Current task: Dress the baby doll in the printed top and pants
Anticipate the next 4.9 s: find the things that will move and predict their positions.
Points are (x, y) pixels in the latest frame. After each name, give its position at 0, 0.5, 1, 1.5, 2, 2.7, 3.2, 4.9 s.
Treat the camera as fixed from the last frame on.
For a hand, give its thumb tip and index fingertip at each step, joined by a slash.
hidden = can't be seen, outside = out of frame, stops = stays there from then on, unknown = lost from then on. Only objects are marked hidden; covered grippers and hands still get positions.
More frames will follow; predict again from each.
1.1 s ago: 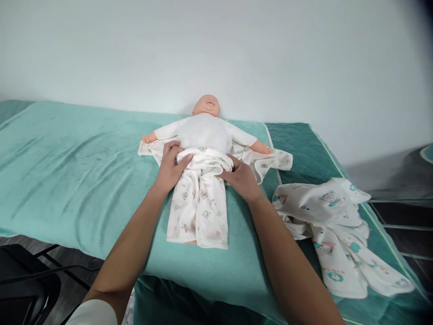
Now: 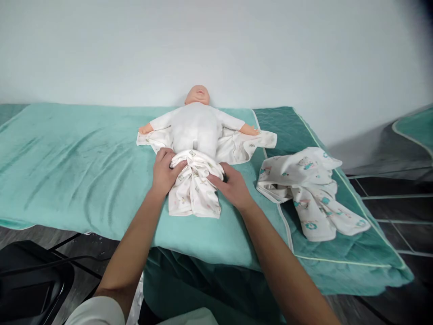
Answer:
white printed baby pants: (196, 182) (197, 183) (191, 187) (192, 228) (224, 255) (199, 260) (157, 211) (144, 180)
baby doll with white body: (196, 129) (196, 129) (196, 129) (196, 129) (196, 129) (196, 129) (196, 129) (92, 130)
left hand: (184, 160)/(178, 161) (188, 188)/(179, 182) (181, 185)/(176, 184) (181, 237)/(183, 222) (178, 277)/(188, 203) (124, 266)/(41, 248) (149, 208)/(174, 165) (84, 132)/(95, 138)
right hand: (208, 176)/(214, 177) (207, 170)/(211, 168) (195, 214)/(202, 192) (208, 244)/(203, 227) unknown

